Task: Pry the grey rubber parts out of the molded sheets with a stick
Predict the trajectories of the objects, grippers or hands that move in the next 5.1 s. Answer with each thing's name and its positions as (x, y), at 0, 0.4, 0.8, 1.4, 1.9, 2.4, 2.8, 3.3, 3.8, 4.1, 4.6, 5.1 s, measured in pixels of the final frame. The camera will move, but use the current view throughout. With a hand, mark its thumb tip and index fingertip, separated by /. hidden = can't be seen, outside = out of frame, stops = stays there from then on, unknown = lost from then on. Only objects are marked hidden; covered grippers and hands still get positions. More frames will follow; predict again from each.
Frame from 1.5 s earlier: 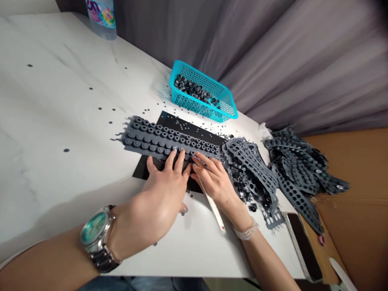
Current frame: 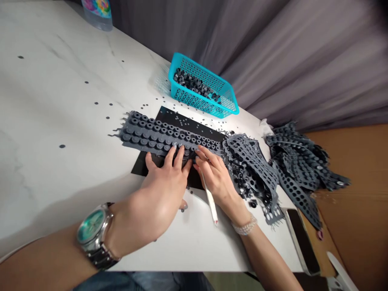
white prying stick: (209, 195) (235, 177) (218, 190) (211, 191) (216, 186) (204, 186) (224, 179) (214, 197) (222, 179) (228, 179) (208, 191) (200, 189)
left hand: (183, 198)/(189, 160) (182, 201)/(191, 160) (182, 199)/(188, 163) (184, 199)/(187, 163) (183, 198)/(187, 162) (184, 198)/(186, 163) (181, 202)/(188, 160) (181, 201)/(182, 166) (180, 203)/(189, 161) (179, 202)/(190, 160) (177, 204)/(179, 159) (178, 207)/(179, 159)
right hand: (199, 167)/(193, 163) (224, 154)/(224, 148) (200, 162)/(196, 159) (194, 164)/(190, 159) (196, 159)/(191, 155) (189, 160)/(185, 157) (209, 152)/(206, 149) (192, 169)/(188, 165) (213, 154)/(209, 149) (213, 151)/(210, 147) (186, 160)/(182, 156) (182, 161)/(178, 158)

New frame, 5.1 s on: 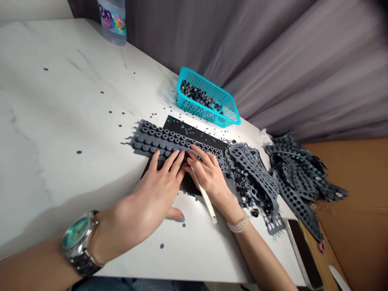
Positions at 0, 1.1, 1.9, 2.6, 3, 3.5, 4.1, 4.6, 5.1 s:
white prying stick: (205, 196) (206, 203) (211, 207) (209, 206) (208, 206) (217, 186) (205, 194) (195, 186) (209, 204)
right hand: (188, 168)/(184, 165) (190, 175)/(185, 172) (190, 177)/(187, 173) (190, 174)/(187, 170) (189, 176)/(186, 172) (210, 161)/(206, 155) (185, 166)/(181, 163) (192, 158)/(186, 156) (186, 174)/(183, 171)

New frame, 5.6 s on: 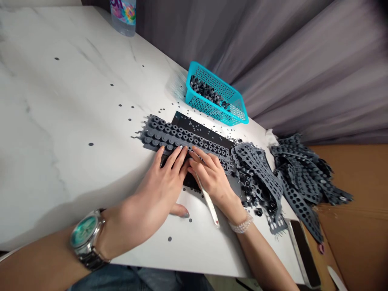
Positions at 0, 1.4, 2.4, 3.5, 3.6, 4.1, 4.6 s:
white prying stick: (208, 200) (203, 190) (210, 200) (218, 186) (208, 188) (197, 187) (214, 176)
left hand: (188, 207)/(186, 163) (186, 209)/(183, 162) (180, 208)/(177, 159) (180, 208)/(177, 157) (180, 208)/(176, 158) (179, 210)/(173, 161) (180, 214)/(178, 159)
right hand: (191, 170)/(186, 166) (186, 162)/(182, 158) (187, 168)/(184, 164) (199, 157)/(196, 152) (189, 159)/(184, 155) (180, 159)/(176, 155) (198, 148)/(195, 144)

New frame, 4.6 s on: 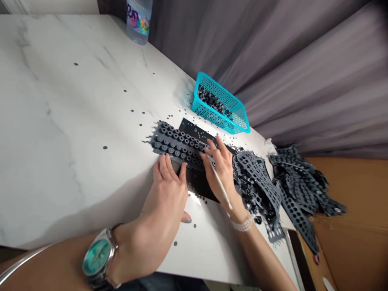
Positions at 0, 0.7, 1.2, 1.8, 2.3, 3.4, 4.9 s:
white prying stick: (219, 183) (207, 201) (216, 173) (254, 207) (232, 179) (254, 167) (246, 215)
grey molded rubber sheet with rows of rings: (193, 150) (194, 150) (193, 150) (195, 151) (196, 147) (204, 165) (191, 158)
left hand: (184, 219)/(183, 164) (183, 215)/(178, 166) (185, 219)/(184, 164) (192, 168)/(181, 164) (181, 137)/(176, 132) (244, 205)/(230, 184) (208, 190)/(214, 174)
right hand: (205, 155)/(202, 151) (187, 171)/(183, 168) (208, 147)/(204, 143) (237, 176)/(235, 172) (227, 162)/(225, 164) (242, 151)/(237, 157) (229, 181)/(224, 175)

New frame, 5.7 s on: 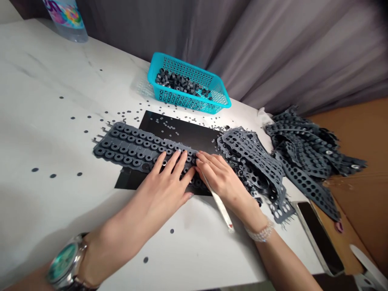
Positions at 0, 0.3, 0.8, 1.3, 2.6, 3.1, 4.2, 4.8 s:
white prying stick: (218, 200) (230, 180) (224, 200) (217, 197) (218, 213) (253, 191) (246, 202) (234, 218)
right hand: (200, 172)/(194, 167) (216, 157)/(211, 154) (200, 171)/(195, 167) (202, 166)/(194, 162) (199, 177)/(192, 173) (224, 161)/(222, 159) (219, 170)/(215, 166) (207, 180)/(202, 177)

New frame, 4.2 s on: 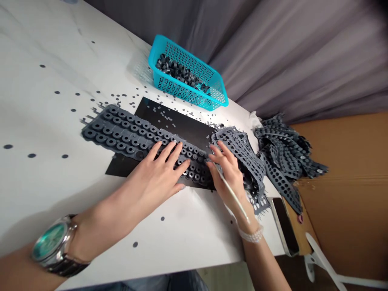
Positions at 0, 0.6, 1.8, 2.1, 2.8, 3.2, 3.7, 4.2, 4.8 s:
white prying stick: (232, 194) (220, 207) (221, 198) (215, 192) (223, 208) (225, 193) (228, 200) (219, 199) (235, 205)
right hand: (210, 164)/(207, 160) (199, 173)/(194, 169) (205, 167)/(200, 164) (209, 161)/(204, 160) (204, 173)/(200, 170) (221, 165)/(216, 161) (211, 168)/(207, 166) (206, 168)/(202, 165) (217, 171)/(214, 169)

